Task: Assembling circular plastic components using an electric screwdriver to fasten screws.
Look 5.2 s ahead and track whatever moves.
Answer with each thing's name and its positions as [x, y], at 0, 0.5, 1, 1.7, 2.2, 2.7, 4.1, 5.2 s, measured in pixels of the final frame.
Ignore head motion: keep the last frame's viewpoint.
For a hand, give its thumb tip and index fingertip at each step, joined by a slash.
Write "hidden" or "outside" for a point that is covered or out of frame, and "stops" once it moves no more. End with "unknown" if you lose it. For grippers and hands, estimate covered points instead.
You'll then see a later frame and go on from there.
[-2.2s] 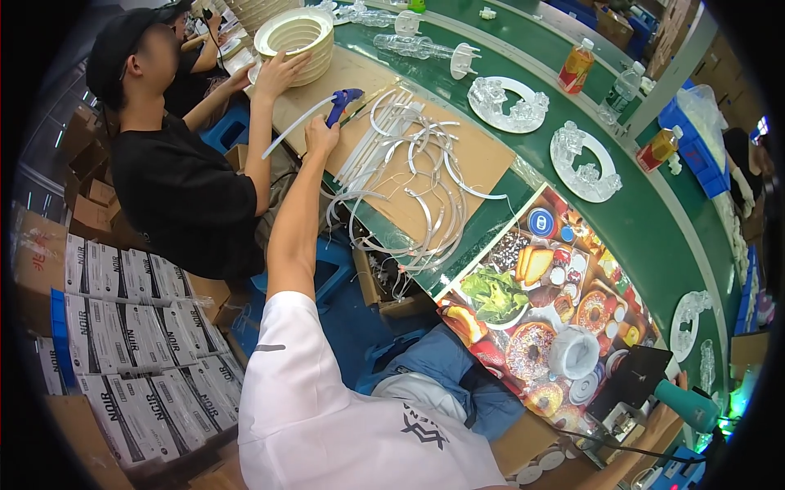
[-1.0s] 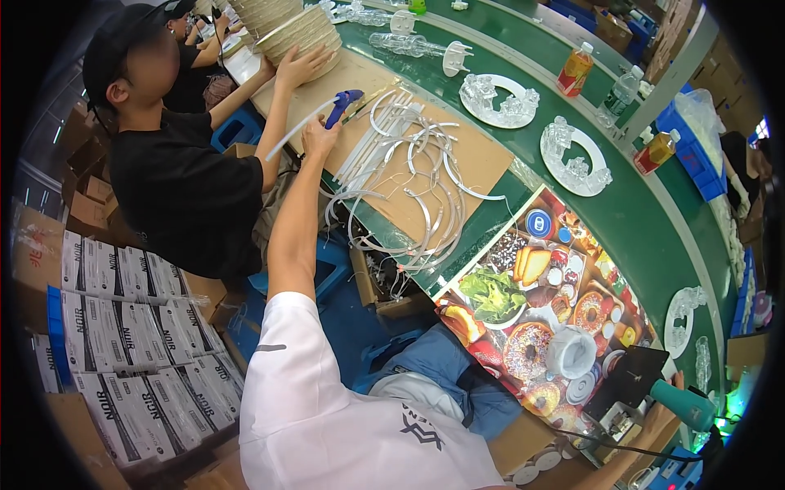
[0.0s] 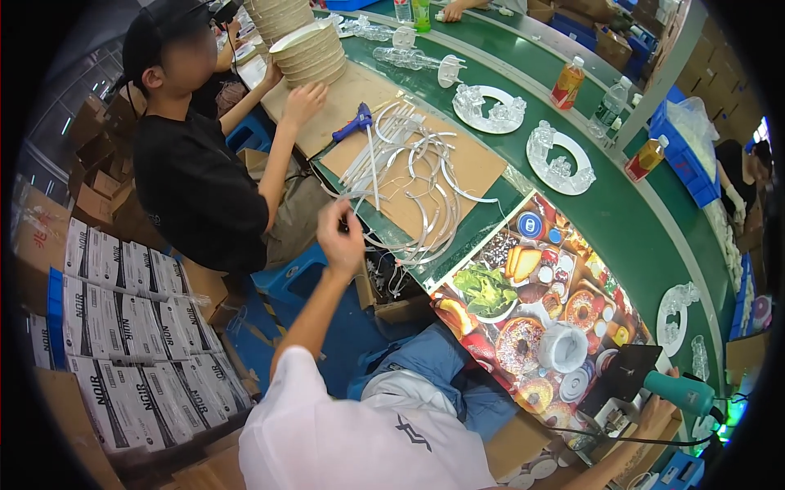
clear plastic tower: [699, 358] [699, 358] [699, 358] [699, 358] [699, 358] [699, 358] [699, 358] [688, 342]
left hand: [352, 212]/[347, 201] [495, 312]/[504, 306] [503, 321]/[511, 313] [503, 320]/[510, 313] [503, 320]/[510, 312] [502, 321]/[510, 314] [499, 324]/[508, 319] [496, 325]/[507, 320]
right hand: [671, 373]/[671, 372] [670, 368]/[677, 362] [661, 374]/[677, 362] [650, 385]/[668, 370] [662, 381]/[671, 370] [658, 381]/[671, 369] [699, 364]/[712, 353] [690, 344]/[702, 329]

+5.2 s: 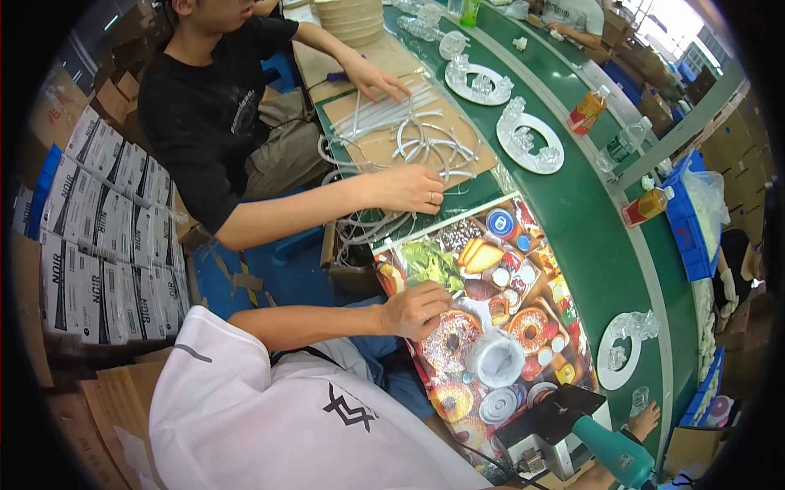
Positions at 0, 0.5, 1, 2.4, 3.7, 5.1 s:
clear plastic tower: [639, 402] [692, 460] hidden [479, 403] [416, 142] [403, 463]
left hand: [434, 310]/[445, 307] [436, 310]/[447, 307] [449, 394]/[486, 381] [441, 363]/[467, 344] [406, 123]/[428, 73] outside
right hand: [639, 409]/[656, 398] [674, 447]/[684, 453] unknown

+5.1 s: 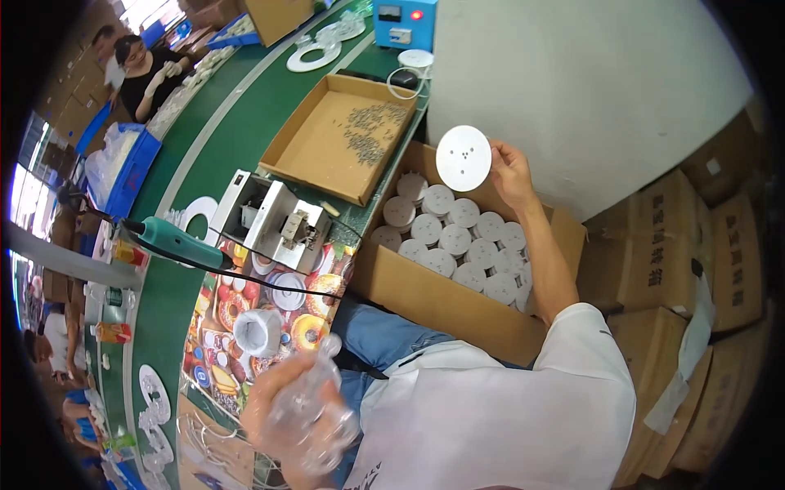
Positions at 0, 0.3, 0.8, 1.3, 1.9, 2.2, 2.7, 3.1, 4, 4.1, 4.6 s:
clear plastic tower: [312, 410] [389, 304] [376, 300] [368, 304] [363, 311] [361, 310] [361, 311] [360, 312] [294, 361] [285, 374] [228, 386]
white plastic disc with pegs: [464, 158] [485, 186] [479, 247] [464, 247] [453, 248] [448, 248] [444, 250] [437, 252] [324, 290] [301, 301] [164, 370]
left hand: [337, 389]/[299, 357] [429, 288]/[419, 273] [430, 256]/[431, 254] [424, 252]/[422, 253] [418, 256]/[415, 254] [415, 258]/[411, 255] [413, 258]/[408, 255] [409, 257]/[404, 256] [332, 292]/[308, 289] [319, 295]/[290, 293] [191, 357]/[164, 349]
right hand: [486, 149]/[475, 147] [511, 160]/[498, 162] [475, 225]/[472, 228] [454, 217]/[456, 224] [444, 220]/[448, 228] [439, 220]/[445, 229] [430, 222]/[437, 230] [423, 220]/[430, 230] [251, 274]/[274, 262] [225, 286]/[256, 272] [210, 234]/[182, 187]

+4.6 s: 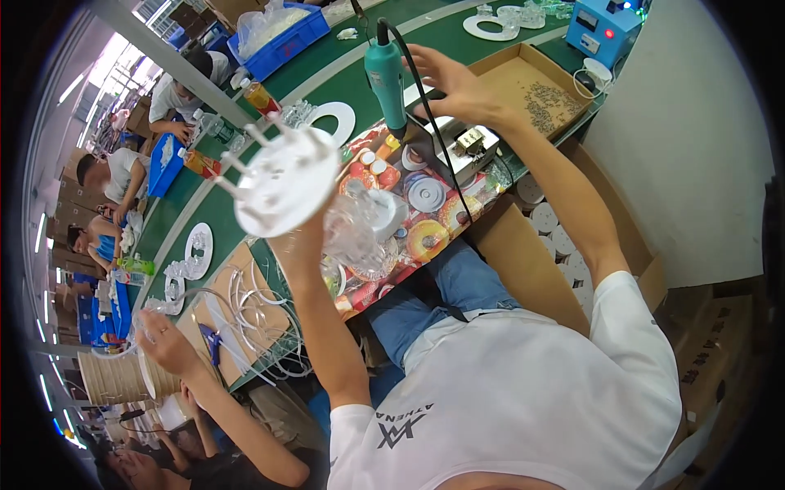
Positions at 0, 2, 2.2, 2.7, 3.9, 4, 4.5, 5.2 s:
clear plastic tower: [346, 230] [375, 203] [372, 205] [371, 204] [374, 205] [373, 199] [360, 193] [362, 193]
white plastic disc with pegs: [287, 181] [351, 152] [349, 155] [348, 155] [345, 156] [344, 148] [309, 166] [315, 160]
teal electric screwdriver: [386, 83] [262, 16] [217, 47] [228, 55] [286, 12] outside [497, 71] [481, 49]
left hand: [330, 184]/[301, 163] [374, 166]/[335, 137] [365, 166]/[343, 140] [367, 167]/[338, 142] [370, 171]/[332, 141] [369, 162]/[340, 133] [346, 175]/[323, 149] [347, 168]/[331, 143]
right hand: [419, 94]/[411, 47] outside [126, 2]/outside [155, 16]/[165, 8] outside outside [470, 77]/[476, 52] [457, 39]/[457, 12]

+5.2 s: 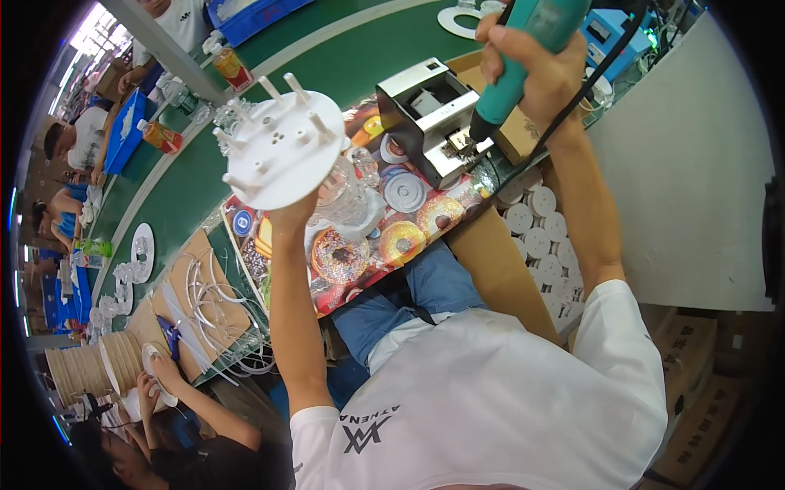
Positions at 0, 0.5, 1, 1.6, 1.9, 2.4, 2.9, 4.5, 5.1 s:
clear plastic tower: [336, 192] [348, 205] [349, 204] [349, 211] [354, 203] [340, 196] [341, 197] [351, 206] [350, 205]
white plastic disc with pegs: [285, 149] [315, 144] [319, 142] [319, 151] [319, 142] [291, 158] [288, 158] [325, 141] [324, 141]
teal electric screwdriver: [521, 55] outside outside [211, 31] outside [520, 83] [505, 85] [188, 35] [186, 38]
left hand: [320, 162]/[304, 130] [339, 166]/[317, 130] [344, 163]/[322, 131] [329, 166]/[326, 143] [344, 161]/[337, 132] [326, 159]/[300, 129] [321, 154]/[305, 142] [353, 166]/[333, 132] [354, 164]/[323, 124]

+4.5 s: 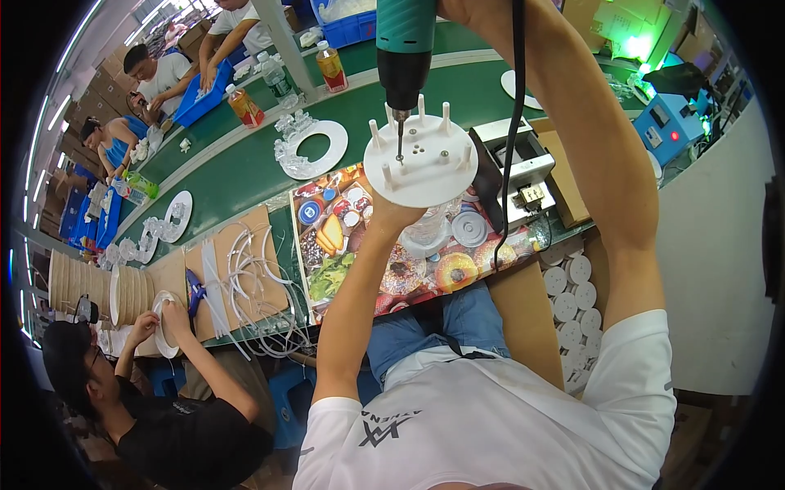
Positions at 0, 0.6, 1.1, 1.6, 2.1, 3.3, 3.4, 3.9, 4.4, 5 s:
clear plastic tower: [428, 223] [425, 223] [426, 224] [420, 225] [435, 225] [353, 88] [347, 94] [357, 108] [343, 112] [334, 113]
white plastic disc with pegs: [421, 160] [418, 161] [421, 161] [413, 164] [428, 159] [373, 29] [397, 47] [415, 91] [396, 95] [389, 93]
teal electric screwdriver: [406, 31] [410, 33] [409, 34] [381, 52] [393, 52] [580, 172] [585, 177] [598, 195] [571, 187] [554, 196]
left hand: [438, 189]/[431, 154] [439, 188]/[424, 144] [442, 183]/[426, 141] [438, 187]/[431, 152] [439, 182]/[432, 146] [381, 46]/[375, 33] [399, 60]/[394, 51] [414, 97]/[412, 90] [369, 122]/[365, 107] [271, 192]/[249, 192]
right hand: outside outside outside outside outside [553, 175]/[570, 138] [557, 179]/[573, 143] [578, 194]/[596, 159] [552, 187]/[564, 147] [526, 200]/[542, 159]

